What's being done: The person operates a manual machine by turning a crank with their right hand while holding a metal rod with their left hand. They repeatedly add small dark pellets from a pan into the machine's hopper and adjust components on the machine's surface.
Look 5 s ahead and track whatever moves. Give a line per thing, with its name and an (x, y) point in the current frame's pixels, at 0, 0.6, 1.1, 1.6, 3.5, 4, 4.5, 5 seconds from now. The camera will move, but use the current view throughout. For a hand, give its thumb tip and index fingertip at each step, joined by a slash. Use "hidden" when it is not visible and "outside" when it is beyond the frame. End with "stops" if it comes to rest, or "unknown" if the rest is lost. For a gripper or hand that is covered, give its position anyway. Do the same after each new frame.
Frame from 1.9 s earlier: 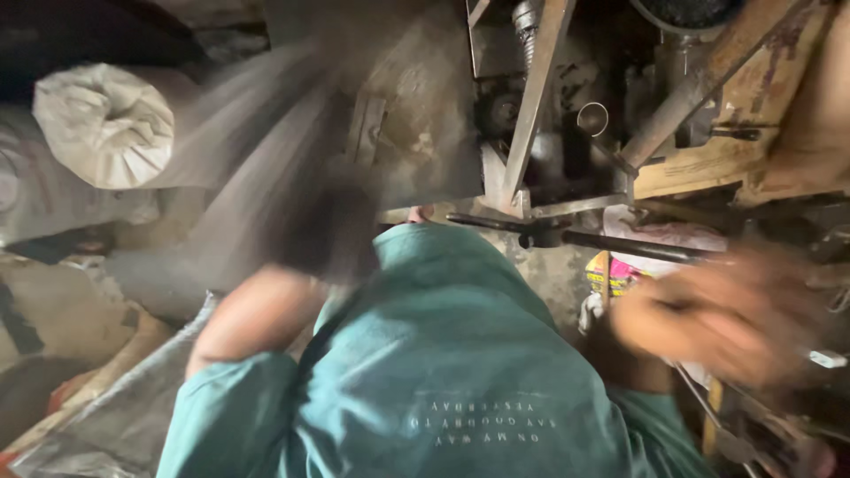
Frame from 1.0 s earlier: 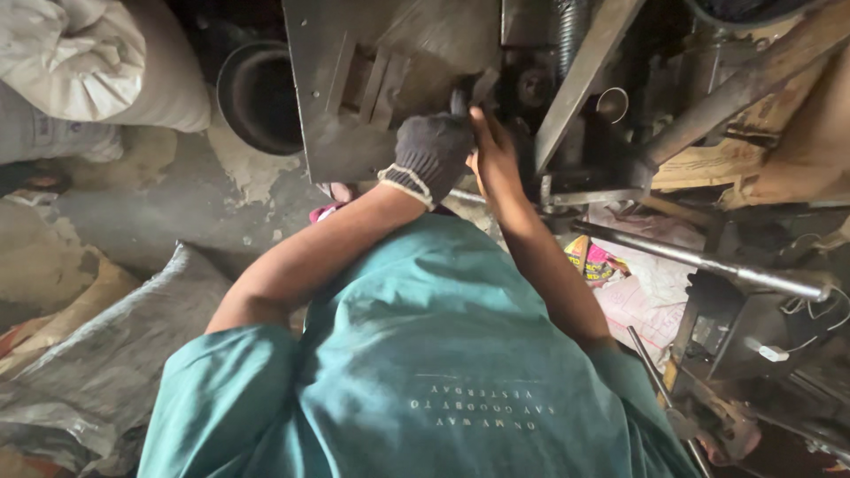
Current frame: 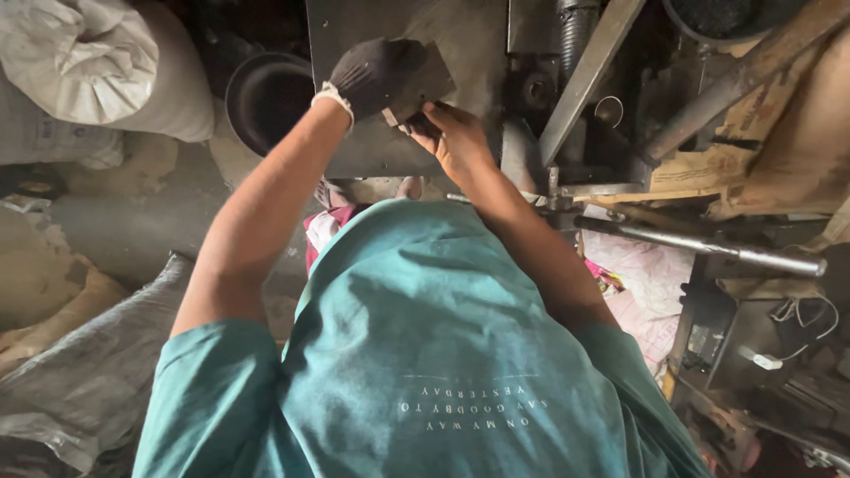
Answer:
long steel crank bar: (591, 224) (591, 224) (591, 224) (591, 224) (508, 219) (558, 202) (546, 204) (506, 174)
square metal mold block: (414, 82) (409, 87) outside hidden hidden hidden hidden hidden
left hand: (416, 58)/(412, 54) (420, 113)/(383, 55) (498, 15)/outside unknown
right hand: (430, 100)/(417, 101) (580, 145)/(591, 136) (579, 143)/(584, 140) (568, 141)/(570, 142) (500, 224)/(502, 216) (698, 201)/(684, 200) (750, 194)/(745, 192) (692, 158)/(685, 154)

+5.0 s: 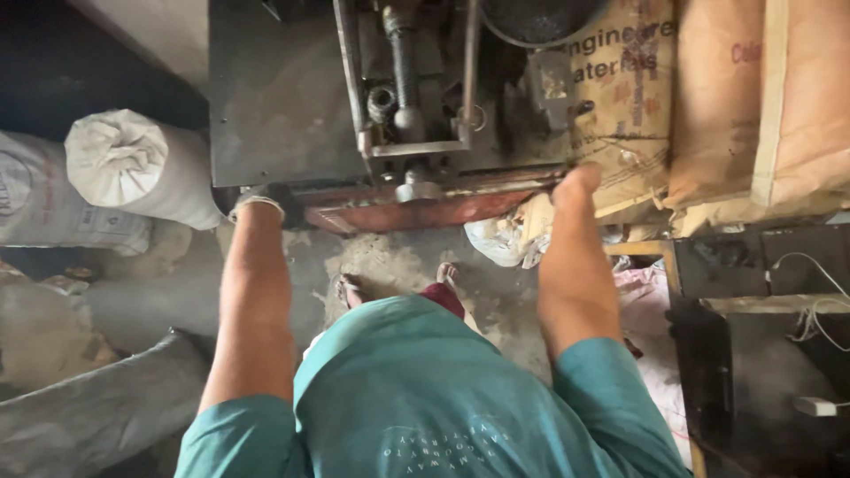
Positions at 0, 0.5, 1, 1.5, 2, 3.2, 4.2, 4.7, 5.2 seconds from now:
small black control lever: (582, 111) (582, 111) (563, 73) (561, 62) (560, 62) (562, 59) stops
left hand: (308, 215)/(292, 204) (337, 216)/(325, 204) (329, 225)/(317, 219) (339, 227)/(322, 227) (340, 227)/(328, 224) (342, 224)/(326, 226) (347, 222)/(333, 224) (342, 225)/(330, 228) (337, 221)/(326, 227)
right hand: (592, 151)/(581, 148) (580, 166)/(583, 163) (555, 75)/(563, 62) (554, 55)/(557, 53) (552, 60)/(554, 59) (555, 58)/(557, 54) stops

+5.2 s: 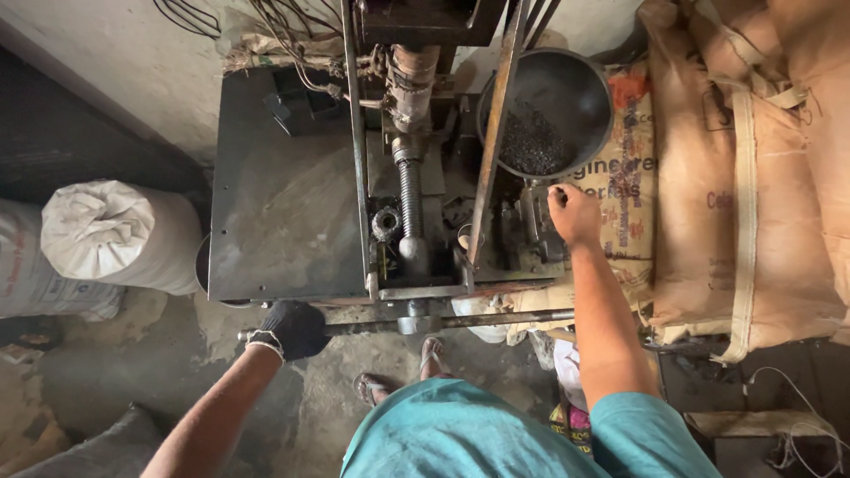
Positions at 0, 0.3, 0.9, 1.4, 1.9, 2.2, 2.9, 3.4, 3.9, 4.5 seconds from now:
small black control lever: (560, 198) (561, 196) (561, 198) (560, 196) (560, 196) (562, 197) (567, 195) (575, 198) (584, 253) (576, 256)
left hand: (323, 334)/(310, 338) (329, 334)/(312, 338) (333, 334)/(316, 334) (335, 333)/(320, 334) (333, 337)/(319, 336) (329, 339)/(316, 340) (327, 334)/(317, 335) (328, 332)/(320, 331) (334, 333)/(327, 326) (328, 330)/(317, 322)
right hand: (553, 191)/(553, 187) (554, 190)/(553, 186) (554, 191)/(554, 187) (554, 191)/(554, 186) (554, 190)/(555, 185) (555, 189)/(555, 185) (562, 184)/(560, 179) (570, 188)/(567, 188) (584, 238)/(578, 233) (587, 241)/(585, 235)

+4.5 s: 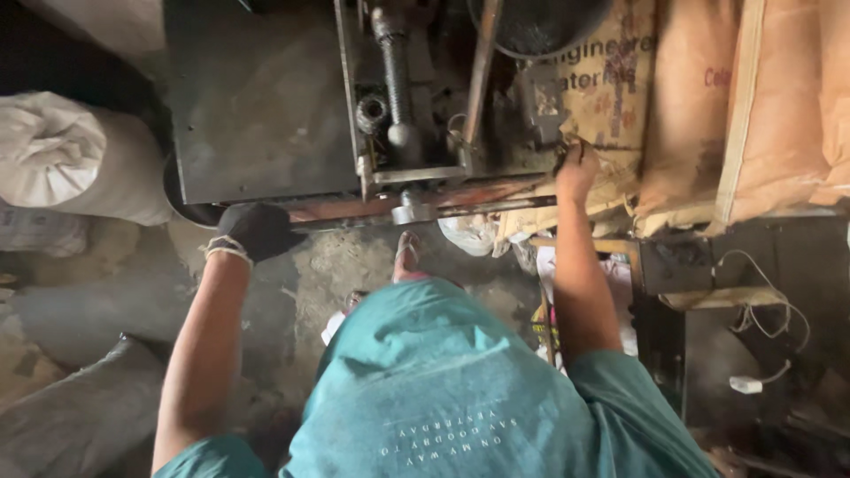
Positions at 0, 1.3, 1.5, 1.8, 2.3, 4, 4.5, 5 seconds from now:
long steel crank bar: (414, 214) (420, 221) (421, 220) (422, 223) (426, 230) (422, 221) (409, 215) (409, 214)
small black control lever: (564, 155) (577, 131) hidden hidden hidden hidden hidden hidden
left hand: (304, 233)/(291, 226) (303, 230)/(294, 227) (302, 228)/(296, 226) (306, 229)/(297, 227) (311, 234)/(303, 235) (299, 233)/(295, 228) (287, 226)/(284, 219) (288, 221)/(283, 214)
right hand: (577, 137)/(575, 131) (584, 135)/(581, 143) (572, 97)/(584, 106) (567, 11)/(577, 1) outside outside unknown

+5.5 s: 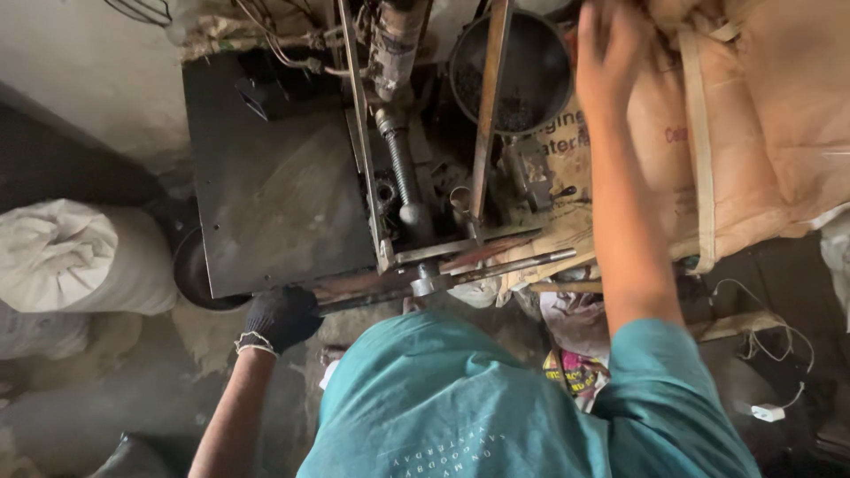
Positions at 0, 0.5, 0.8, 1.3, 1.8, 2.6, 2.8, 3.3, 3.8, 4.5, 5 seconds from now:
long steel crank bar: (430, 284) (437, 293) (435, 293) (428, 298) (437, 285) (432, 283) (437, 288) (434, 299) (444, 299) (455, 287) (473, 285)
small black control lever: (566, 193) (553, 135) (552, 137) (548, 136) (555, 140) (562, 200) (561, 202) (568, 181) stops
left hand: (319, 313)/(309, 309) (327, 320)/(320, 318) (327, 314)/(319, 313) (323, 309)/(314, 307) (323, 309)/(315, 308) (315, 317)/(301, 314) (320, 314)/(310, 311) (321, 319)/(311, 317) (322, 325)/(313, 322) (328, 328)/(315, 325) (335, 315)/(323, 319)
right hand: (585, 40)/(592, 29) (545, 135)/(549, 138) (545, 133)/(548, 137) (548, 134)/(551, 136) (553, 133)/(556, 138) (565, 187)/(562, 183) (568, 189)/(565, 187) (452, 107)/(450, 99) (451, 76)/(454, 73) (592, 223)/(593, 225) (605, 218)/(598, 225)

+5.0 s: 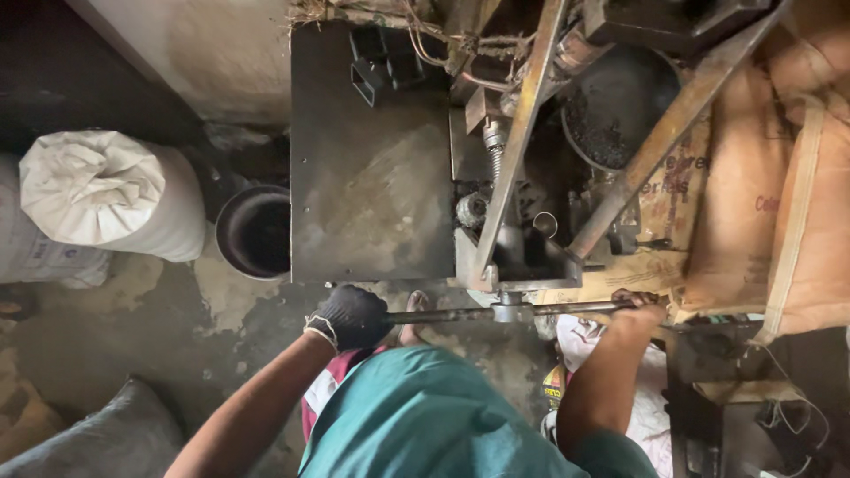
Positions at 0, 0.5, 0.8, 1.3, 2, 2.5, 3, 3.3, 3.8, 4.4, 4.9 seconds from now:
long steel crank bar: (510, 312) (521, 307) (447, 320) (484, 310) (534, 327) stops
square metal mold block: hidden hidden hidden hidden hidden (478, 131) (439, 129) (411, 127) (356, 172) (357, 168) (355, 174)
dark metal mold insert: hidden hidden hidden hidden hidden hidden hidden hidden (376, 199) (387, 210) (394, 167)
left hand: (386, 325)/(371, 325) (402, 320)/(397, 303) (365, 270)/(366, 257) (355, 270)/(360, 260) (372, 239)/(376, 231) (474, 108)/(447, 76) (461, 105)/(449, 82) (400, 148)/(385, 99) (348, 173)/(337, 154) (344, 162)/(344, 146) (339, 163)/(336, 145)
right hand: (668, 286)/(660, 293) (737, 327)/(702, 325) (411, 346)/(387, 328) (570, 314)/(573, 312) (758, 332)/(765, 323) (519, 120)/(518, 128) (526, 121)/(528, 119) (512, 237)/(514, 221) (352, 219)/(398, 174) (354, 221)/(408, 185) (385, 160)/(396, 161)

